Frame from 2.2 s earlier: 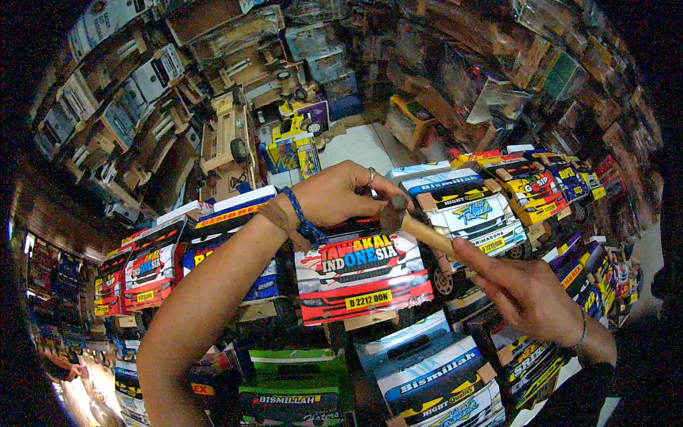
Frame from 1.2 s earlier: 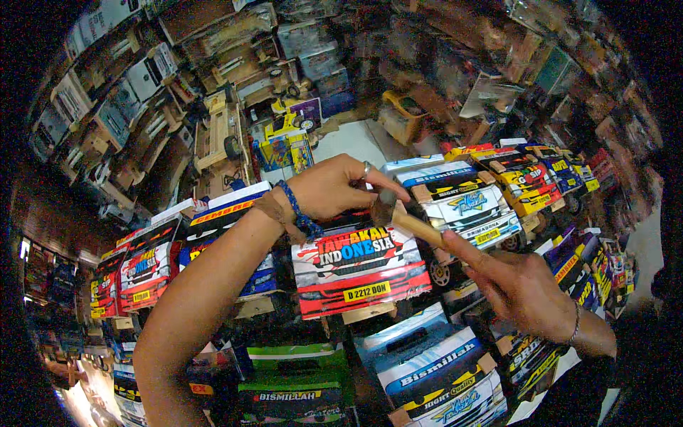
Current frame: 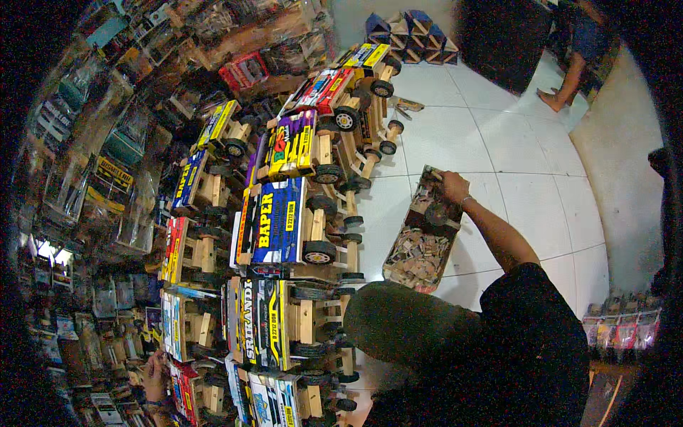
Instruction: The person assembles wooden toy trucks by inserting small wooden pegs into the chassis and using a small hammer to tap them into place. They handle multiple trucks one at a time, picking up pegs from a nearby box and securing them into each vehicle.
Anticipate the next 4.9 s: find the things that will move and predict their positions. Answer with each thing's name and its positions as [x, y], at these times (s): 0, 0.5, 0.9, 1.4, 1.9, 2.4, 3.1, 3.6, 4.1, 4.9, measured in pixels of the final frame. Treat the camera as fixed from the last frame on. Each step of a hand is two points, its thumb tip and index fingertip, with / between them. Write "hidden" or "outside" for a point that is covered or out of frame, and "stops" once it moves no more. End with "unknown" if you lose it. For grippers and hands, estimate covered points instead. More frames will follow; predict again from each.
small hammer with wooden handle: [448, 184] [473, 181] [331, 220] [235, 310] [441, 180] [466, 199] [467, 182] [365, 220] hidden hidden
small flat wooden piece: hidden hidden hidden hidden hidden hidden [434, 174] [302, 325] [149, 373] [169, 386]
left hand: [156, 357]/[163, 354] [133, 356]/[129, 347] [298, 355]/[254, 297] [237, 382]/[222, 352] outside/[226, 381] [279, 414]/[280, 376] [294, 390]/[286, 366] [301, 351]/[298, 292] [151, 378]/[152, 373] [173, 391]/[168, 381]
right hand: [436, 184]/[443, 181] [448, 168]/[447, 170] [308, 266]/[300, 253] [232, 363]/[243, 334] [424, 190]/[430, 179] [445, 189]/[447, 184] [441, 176]/[440, 177] [360, 261]/[339, 226] [399, 170]/[397, 144] [336, 155]/[304, 131]

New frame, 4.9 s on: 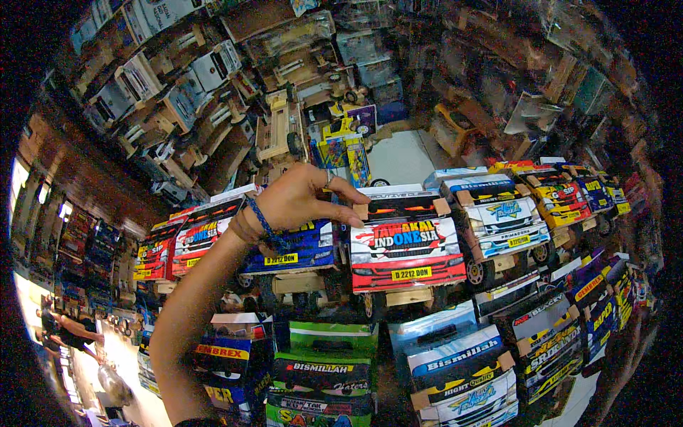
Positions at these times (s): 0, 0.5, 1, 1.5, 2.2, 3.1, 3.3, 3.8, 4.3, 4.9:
small hammer with wooden handle: hidden [629, 281] [537, 234] [464, 231] [446, 216] [431, 225] [439, 218] [455, 205] [504, 195] outside
right hand: [627, 338]/[641, 313] [609, 281]/[611, 258] [523, 268]/[528, 242] [479, 260]/[472, 237] [469, 250]/[461, 213] [473, 269]/[450, 222] [481, 269]/[458, 224] [487, 268]/[466, 215] [530, 253]/[527, 193] [586, 409]/[580, 402]

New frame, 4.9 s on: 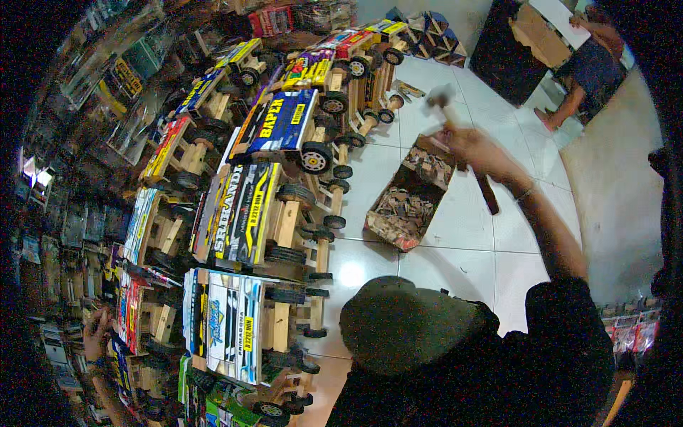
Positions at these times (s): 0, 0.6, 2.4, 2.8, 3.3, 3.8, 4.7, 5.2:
small hammer with wooden handle: [465, 155] [420, 203] [309, 177] [287, 194] [223, 288] [199, 347] [218, 390] [198, 383]
small flat wooden piece: hidden hidden [179, 422] outside stops
left hand: [100, 316]/[103, 313] [133, 380]/[126, 371] [176, 423]/[171, 409] outside/[192, 426] stops
right hand: [436, 138]/[431, 144] [416, 211]/[418, 203] [306, 236]/[301, 221] [291, 248]/[290, 223] [250, 355]/[268, 311] [226, 393]/[225, 345] [252, 393]/[203, 395] [242, 390]/[184, 394]

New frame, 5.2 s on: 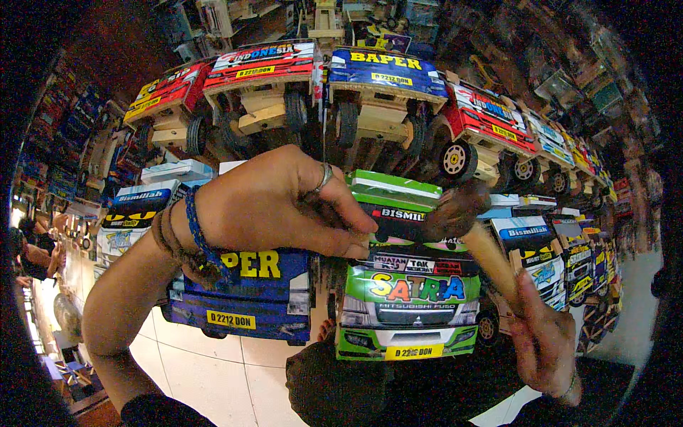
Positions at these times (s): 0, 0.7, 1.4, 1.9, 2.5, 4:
small hammer with wooden handle: [495, 267] [487, 271] [506, 255] [494, 264] [633, 337] [518, 347]
left hand: [356, 257]/[360, 235] [356, 259]/[363, 235] [356, 257]/[363, 237] [353, 254]/[360, 231] [322, 234]/[324, 210] [275, 140]/[280, 130]
right hand: [506, 327]/[517, 271] [511, 334]/[509, 282] [518, 320]/[530, 262] [525, 324]/[517, 273] [640, 328]/[642, 311] [517, 345]/[519, 345]

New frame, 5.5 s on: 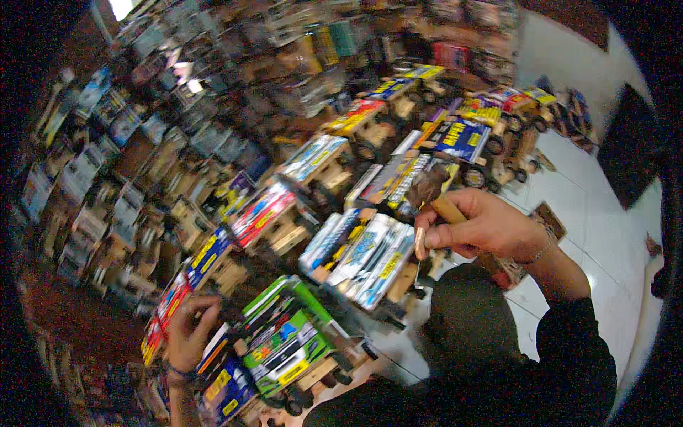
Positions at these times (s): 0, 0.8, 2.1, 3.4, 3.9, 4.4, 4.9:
small hammer with wooden handle: [459, 222] [444, 179] [549, 272] [544, 289] [567, 232] [548, 194] [515, 200]
small flat wooden piece: [420, 243] [392, 213] hidden [509, 266] [543, 216] [471, 162] [280, 289]
left hand: [215, 311]/[215, 302] [398, 213]/[380, 208] [489, 278]/[491, 274] [510, 262]/[509, 265] [545, 209]/[540, 212] [473, 156]/[461, 149] [272, 287]/[283, 277]
right hand: [427, 242]/[420, 234] [423, 154]/[395, 208] [537, 256]/[536, 247] [531, 271]/[532, 264] [561, 200]/[555, 209] [562, 139]/[550, 132] [508, 207]/[515, 167]

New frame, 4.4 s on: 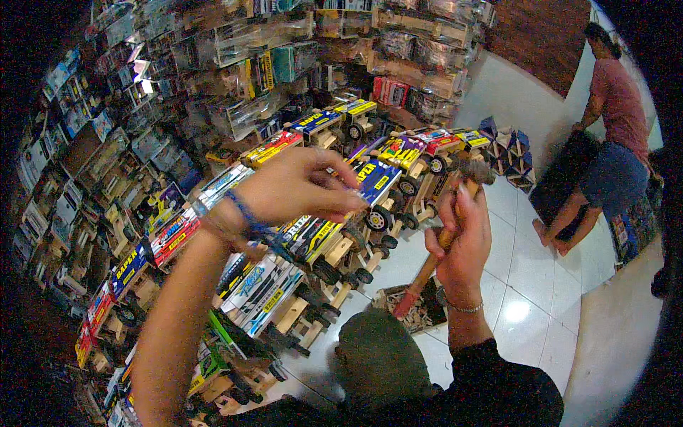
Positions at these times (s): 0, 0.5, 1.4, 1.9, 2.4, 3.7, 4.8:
small hammer with wooden handle: [443, 240] [417, 241] [428, 204] [386, 215] [336, 229] [243, 307] [258, 317]
small flat wooden piece: [361, 203] [189, 290] [202, 313] [202, 314] [200, 314] hidden hidden
left hand: [360, 198]/[355, 190] [181, 287]/[193, 280] [194, 320]/[207, 308] [195, 319]/[208, 309] [193, 319]/[206, 308] [197, 314]/[210, 304] [198, 315]/[210, 305]
right hand: [467, 189]/[458, 181] [408, 247]/[422, 209] [420, 240]/[433, 214] [372, 237]/[391, 207] [327, 257]/[345, 225] [267, 322]/[244, 298] [286, 326]/[267, 302]

